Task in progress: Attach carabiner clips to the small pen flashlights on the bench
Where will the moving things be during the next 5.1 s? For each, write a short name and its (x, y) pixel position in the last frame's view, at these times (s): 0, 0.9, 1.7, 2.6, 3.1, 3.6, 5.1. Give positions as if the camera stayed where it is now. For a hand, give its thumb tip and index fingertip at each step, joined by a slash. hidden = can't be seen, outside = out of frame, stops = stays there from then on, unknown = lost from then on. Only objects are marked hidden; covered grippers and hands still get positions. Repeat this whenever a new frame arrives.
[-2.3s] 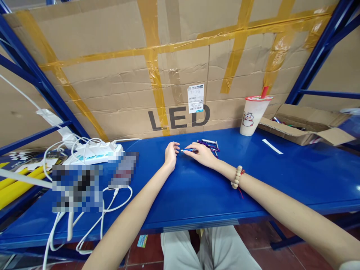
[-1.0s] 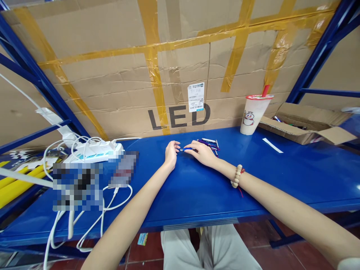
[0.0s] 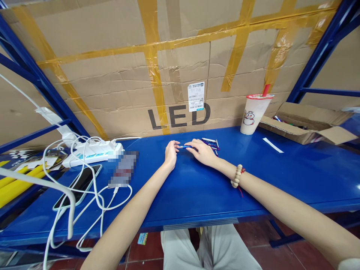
right hand: (187, 148)/(184, 146) (186, 150)/(184, 147) (184, 154)/(185, 152) (183, 155)/(186, 153) (184, 154)/(185, 151) (184, 156)/(184, 152) (185, 152)/(184, 149)

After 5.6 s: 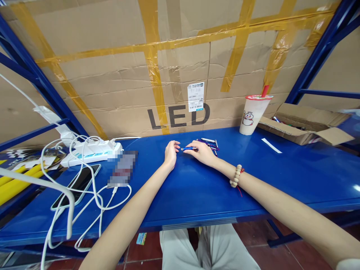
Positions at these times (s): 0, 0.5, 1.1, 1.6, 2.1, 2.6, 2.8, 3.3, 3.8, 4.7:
blue pen flashlight: (189, 149) (188, 149) (190, 149) (199, 144) hidden hidden hidden hidden hidden hidden
bunch of small pen flashlights: (209, 144) (209, 144) (209, 144) (203, 142) (198, 146) (191, 148) (194, 147) (192, 149) (185, 148) (182, 149)
left hand: (174, 142)/(179, 144) (174, 142)/(179, 144) (174, 142)/(179, 144) (177, 143)/(180, 146) (185, 150)/(185, 151) (185, 151)/(186, 152) (186, 151)/(187, 150) (187, 149)/(189, 147) (176, 146)/(176, 147) (183, 148)/(182, 149)
right hand: (184, 151)/(185, 149) (184, 152)/(184, 150) (185, 150)/(187, 149) (197, 148)/(201, 138) (194, 148)/(192, 143) (191, 151)/(186, 146) (191, 150)/(192, 141) (187, 155)/(185, 143) (189, 154)/(191, 150) (187, 152)/(187, 149)

